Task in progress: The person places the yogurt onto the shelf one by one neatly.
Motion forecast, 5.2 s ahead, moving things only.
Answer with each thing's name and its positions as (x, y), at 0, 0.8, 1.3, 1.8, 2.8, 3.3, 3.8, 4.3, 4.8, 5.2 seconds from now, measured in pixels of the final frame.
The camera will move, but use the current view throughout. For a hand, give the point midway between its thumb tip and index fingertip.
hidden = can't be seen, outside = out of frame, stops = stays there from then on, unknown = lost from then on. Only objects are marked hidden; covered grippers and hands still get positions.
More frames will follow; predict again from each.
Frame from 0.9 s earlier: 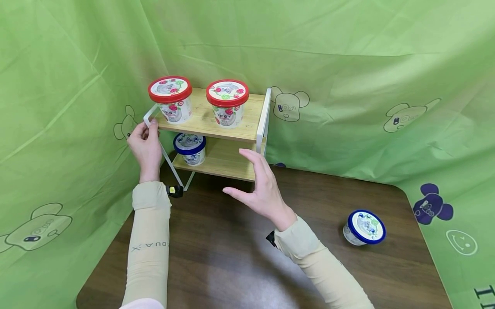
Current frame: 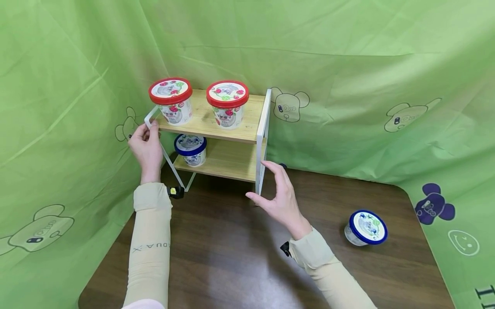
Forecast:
right hand: (260, 178) (281, 186) (292, 187) (305, 187) (326, 188) (338, 192) (353, 196) (365, 205) (368, 214) (377, 221)

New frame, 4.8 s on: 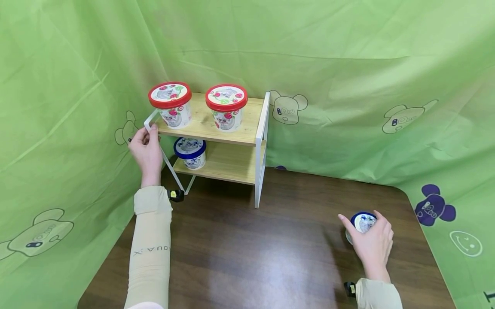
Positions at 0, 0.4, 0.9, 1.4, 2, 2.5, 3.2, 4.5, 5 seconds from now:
yogurt cup with blue lid: (365, 228) (365, 228) (365, 228) (367, 231) (367, 231) (367, 230) (369, 228) (357, 220) (350, 218)
right hand: (367, 216) (377, 222) (381, 227) (378, 229) (378, 229) (378, 229) (380, 229) (369, 219) (361, 216)

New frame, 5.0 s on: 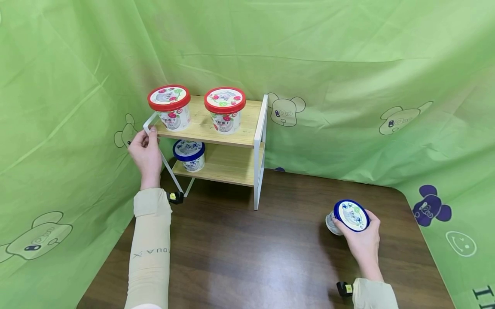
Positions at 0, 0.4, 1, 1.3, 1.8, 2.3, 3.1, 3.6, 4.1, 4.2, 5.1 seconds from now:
yogurt cup with blue lid: (348, 218) (342, 217) (330, 215) (321, 217) (312, 216) (307, 214) (301, 210) (298, 207) (294, 205) (293, 204) (284, 201)
right hand: (359, 217) (352, 216) (338, 215) (329, 216) (319, 216) (314, 214) (307, 210) (305, 207) (300, 205) (300, 205) (290, 202)

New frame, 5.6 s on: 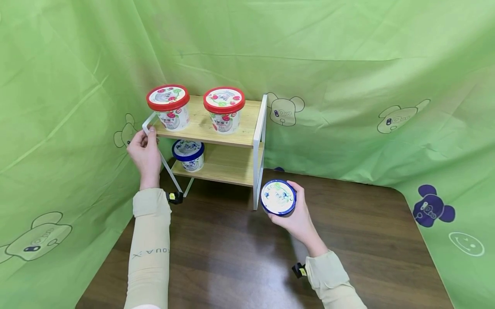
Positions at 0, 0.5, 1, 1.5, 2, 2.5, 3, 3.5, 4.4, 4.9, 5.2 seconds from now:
yogurt cup with blue lid: (278, 199) (272, 198) (263, 201) (254, 203) (245, 203) (237, 194) (231, 189) (227, 181) (222, 170) (223, 163) (223, 162)
right hand: (283, 200) (278, 198) (269, 202) (259, 204) (250, 203) (243, 195) (237, 189) (232, 180) (227, 168) (228, 159) (229, 158)

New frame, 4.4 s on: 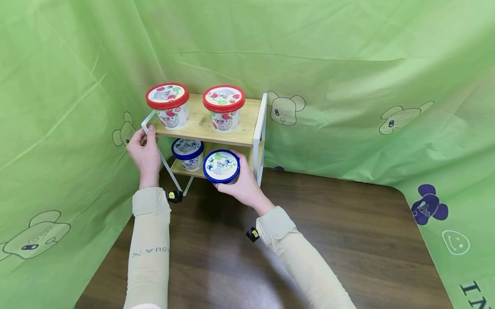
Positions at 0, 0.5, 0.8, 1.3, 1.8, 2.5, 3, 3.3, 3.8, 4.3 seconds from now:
yogurt cup with blue lid: (222, 169) (222, 162) stops
right hand: (227, 167) (228, 158) (229, 157) (229, 156) (228, 155) (232, 151) (232, 153) (234, 153) (236, 153) (234, 160)

